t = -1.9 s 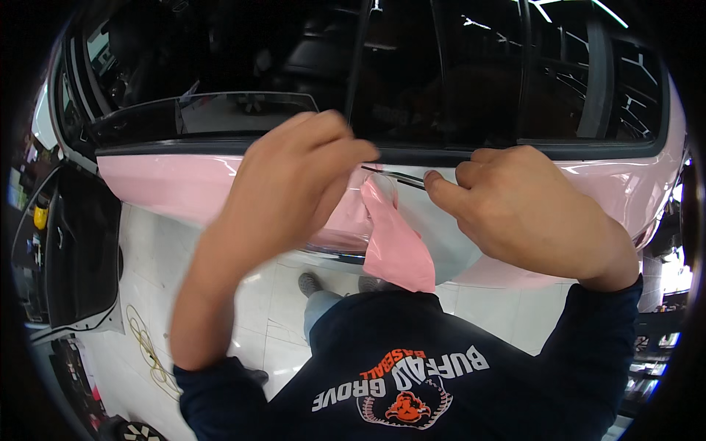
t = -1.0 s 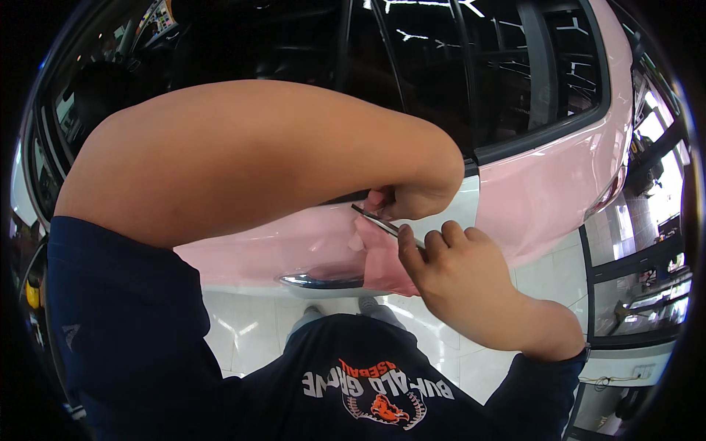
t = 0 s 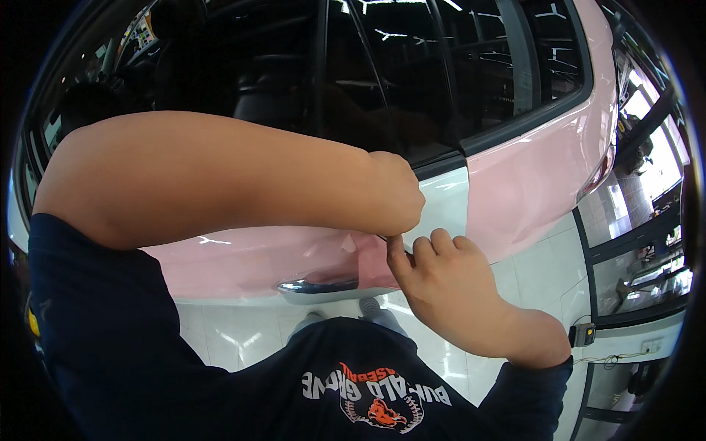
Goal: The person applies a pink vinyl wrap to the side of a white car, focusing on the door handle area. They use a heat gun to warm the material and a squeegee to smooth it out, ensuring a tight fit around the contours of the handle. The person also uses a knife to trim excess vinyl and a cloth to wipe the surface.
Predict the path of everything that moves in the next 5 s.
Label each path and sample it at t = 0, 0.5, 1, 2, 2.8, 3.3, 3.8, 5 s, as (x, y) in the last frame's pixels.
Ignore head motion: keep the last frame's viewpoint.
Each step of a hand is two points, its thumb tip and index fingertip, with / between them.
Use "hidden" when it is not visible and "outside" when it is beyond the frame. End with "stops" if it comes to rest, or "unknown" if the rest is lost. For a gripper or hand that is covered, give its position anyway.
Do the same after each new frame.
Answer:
slim metal utility knife: (388, 241) (398, 215) (403, 188) (429, 170) (457, 329) hidden hidden hidden
large pink vinyl sheet: (372, 260) (372, 260) (372, 260) (372, 260) (372, 260) (372, 260) (372, 260) (342, 235)
thin pink vinyl sliver: (389, 197) (401, 196) (388, 185) (378, 161) (386, 205) (386, 205) (386, 205) (337, 225)
left hand: (364, 225)/(365, 214) (377, 192)/(384, 184) (350, 163)/(367, 142) (346, 143)/(356, 132) (348, 187)/(355, 179) (330, 200)/(346, 184) (335, 200)/(345, 191) (334, 197)/(345, 189)
right hand: (420, 273)/(402, 236) (435, 236)/(417, 207) (446, 197)/(420, 178) (467, 173)/(439, 156) (462, 333)/(456, 340) (409, 366)/(409, 358) (425, 333)/(426, 331) (348, 270)/(347, 253)

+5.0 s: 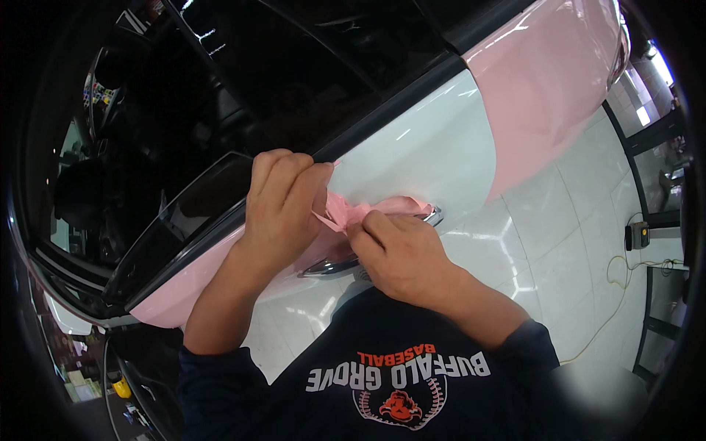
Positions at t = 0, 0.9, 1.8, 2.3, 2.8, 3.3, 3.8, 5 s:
large pink vinyl sheet: (349, 215) (373, 235) (337, 212) (374, 245) (374, 245) (374, 245) (374, 245) (350, 247)
thin pink vinyl sliver: (327, 219) (332, 215) (409, 242) (442, 252) (577, 225) (534, 229) hidden hidden
left hand: (321, 178)/(327, 169) (325, 203)/(326, 194) (326, 281)/(321, 269) (298, 201)/(308, 176) (304, 196)/(314, 173) (292, 200)/(308, 174) (304, 199)/(312, 180) (181, 256)/(175, 249)
right hand: (366, 252)/(359, 234) (368, 199)/(358, 167) (340, 252)/(326, 243) (456, 249)/(453, 240) (584, 227)/(585, 223) (557, 203)/(559, 209) (534, 194)/(534, 189) (338, 165)/(334, 155)

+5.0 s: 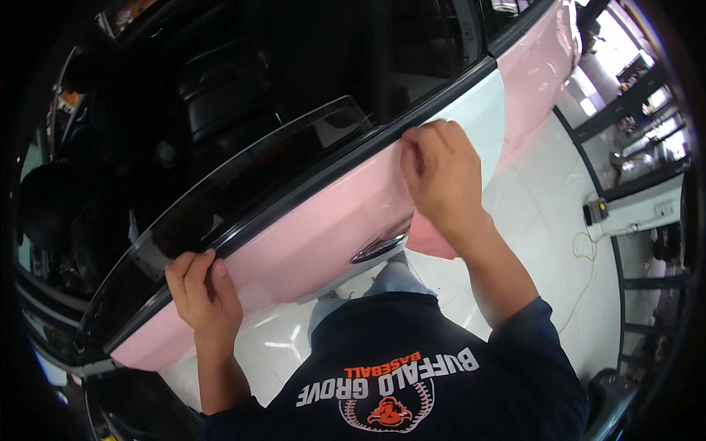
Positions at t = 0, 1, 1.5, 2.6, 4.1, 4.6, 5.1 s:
large pink vinyl sheet: (417, 220) (410, 204) (411, 188) (409, 181) (394, 240) (343, 291) (291, 364)
left hand: (214, 263)/(208, 254) (194, 272)/(187, 260) (196, 273)/(189, 260) (381, 228)/(395, 199) (385, 256)/(385, 246) (345, 326)/(349, 321) (306, 412)/(306, 410)
right hand: (408, 149)/(408, 139) (416, 151)/(418, 150) (411, 177)/(410, 171) (418, 189)/(421, 173) (404, 256)/(409, 237) (371, 324)/(368, 319) (331, 408)/(325, 401)

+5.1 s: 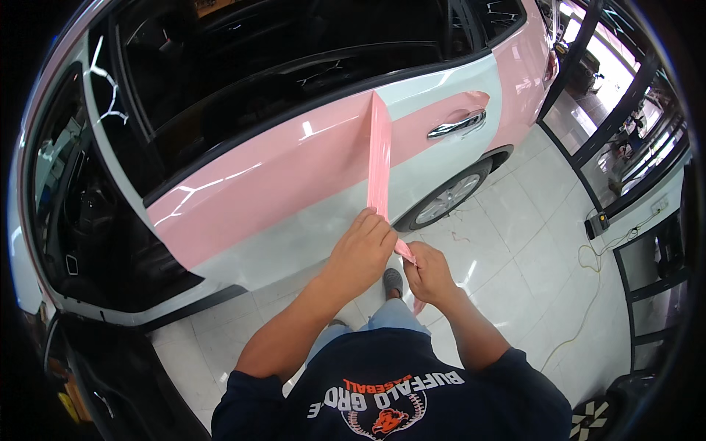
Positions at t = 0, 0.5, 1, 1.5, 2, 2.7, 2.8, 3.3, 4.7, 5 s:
large pink vinyl sheet: (378, 193) (336, 246) (273, 319) (214, 261) (224, 272) (148, 316) (146, 324) (140, 336) (183, 334) (215, 323)
left hand: (388, 247)/(390, 238) (336, 335)/(341, 323) (264, 407)/(267, 401) (159, 297)/(146, 265) (233, 247)/(236, 239) (157, 367)/(149, 352) (154, 377)/(146, 361) (139, 395)/(137, 385) (180, 329)/(186, 322) (222, 304)/(231, 306)
right hand: (404, 264)/(400, 253) (338, 135)/(364, 110) (303, 213)/(306, 178) (258, 280)/(257, 248) (228, 351)/(219, 322) (178, 386)/(176, 375) (176, 329)/(185, 314) (156, 266)/(172, 247) (183, 325)/(184, 308) (206, 334)/(219, 321)

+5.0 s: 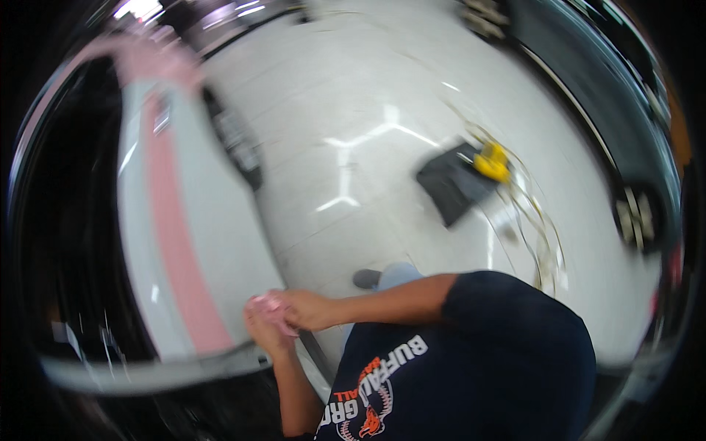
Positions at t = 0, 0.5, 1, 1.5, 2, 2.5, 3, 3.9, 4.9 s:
large pink vinyl sheet: (271, 311) (444, 265) hidden hidden hidden hidden hidden hidden hidden
long pink vinyl band: (172, 237) (172, 237) (172, 237) (172, 237) (172, 237) (172, 237) (172, 237) (172, 237) (183, 259)
white rear car door: (182, 232) (182, 232) (182, 232) (182, 232) (182, 232) (182, 232) (182, 232) (219, 247) (177, 235)
left hand: (252, 302)/(259, 296) (394, 271)/(390, 258) (417, 262)/(411, 258) (522, 246)/(519, 242) (225, 344)/(223, 337) (180, 360)/(178, 355) (188, 377)/(189, 375) (244, 370)/(245, 367) (242, 331)/(245, 328)
right hand: (276, 317)/(262, 302) (448, 272)/(447, 262) unknown

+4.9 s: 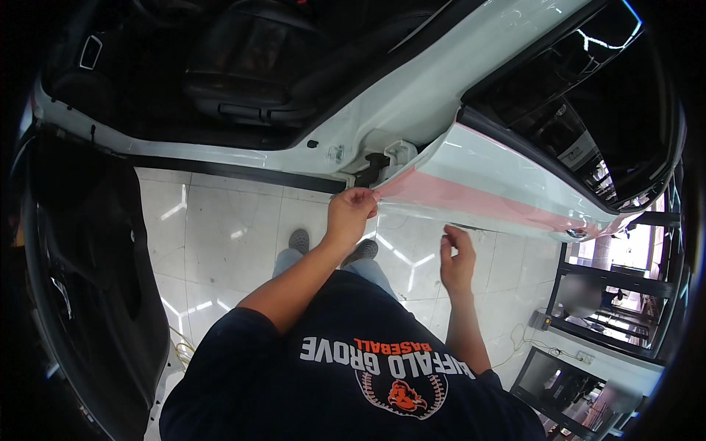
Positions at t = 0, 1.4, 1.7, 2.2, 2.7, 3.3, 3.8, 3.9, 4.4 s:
long pink vinyl band: (485, 203) (500, 212) (497, 214) (505, 214) (522, 227) (522, 230) (523, 227) (519, 227) (533, 239)
left hand: (375, 196)/(375, 197) (378, 192)/(365, 197) (383, 198)/(371, 202) (390, 191)/(374, 196) (400, 187)/(385, 197) (411, 190)/(395, 197) (426, 202)/(414, 201) (415, 204)/(401, 202) (426, 199)/(407, 200)
right hand: (444, 240)/(446, 229) (389, 203)/(373, 202) (384, 189)/(371, 187) (386, 199)/(376, 197) (400, 213)/(391, 216) (409, 226)/(400, 233) (413, 231)/(404, 238) (412, 232)/(403, 239) (418, 233)/(408, 244)

